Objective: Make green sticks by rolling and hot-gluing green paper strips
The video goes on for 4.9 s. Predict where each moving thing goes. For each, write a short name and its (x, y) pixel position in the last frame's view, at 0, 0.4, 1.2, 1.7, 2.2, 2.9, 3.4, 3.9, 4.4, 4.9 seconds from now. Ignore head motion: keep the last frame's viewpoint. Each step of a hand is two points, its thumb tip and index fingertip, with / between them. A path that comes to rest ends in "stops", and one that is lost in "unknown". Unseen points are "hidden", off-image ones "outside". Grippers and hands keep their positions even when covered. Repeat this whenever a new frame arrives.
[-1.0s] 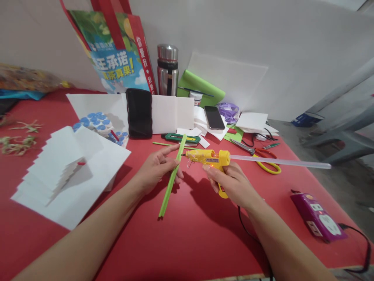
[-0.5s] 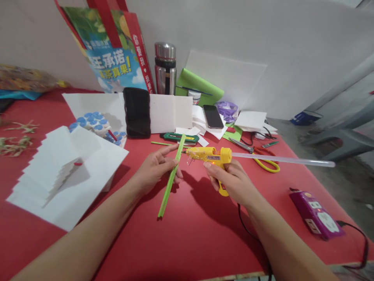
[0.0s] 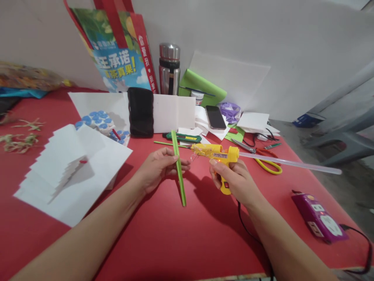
yellow hot glue gun: (220, 155) (215, 160) (209, 163) (210, 164) (207, 166) (207, 165) (206, 163) (202, 157) (202, 161) (201, 163)
partly rolled green paper strip: (179, 167) (178, 169) (176, 171) (176, 172) (174, 171) (174, 172) (173, 171) stops
left hand: (181, 157)/(174, 158) (180, 160)/(174, 158) (183, 161)/(178, 158) (183, 162)/(178, 159) (180, 160)/(175, 158) (179, 160)/(174, 158) (179, 158)/(174, 157) (173, 155)/(169, 152) (175, 157)/(171, 155) (176, 157)/(173, 155)
right hand: (209, 160)/(219, 184) (205, 166)/(216, 188) (200, 171)/(212, 188) (201, 170)/(214, 189) (199, 174)/(205, 190) (198, 171)/(206, 187) (198, 169)/(198, 180) (200, 156)/(190, 170) (199, 166)/(195, 181) (197, 168)/(196, 186)

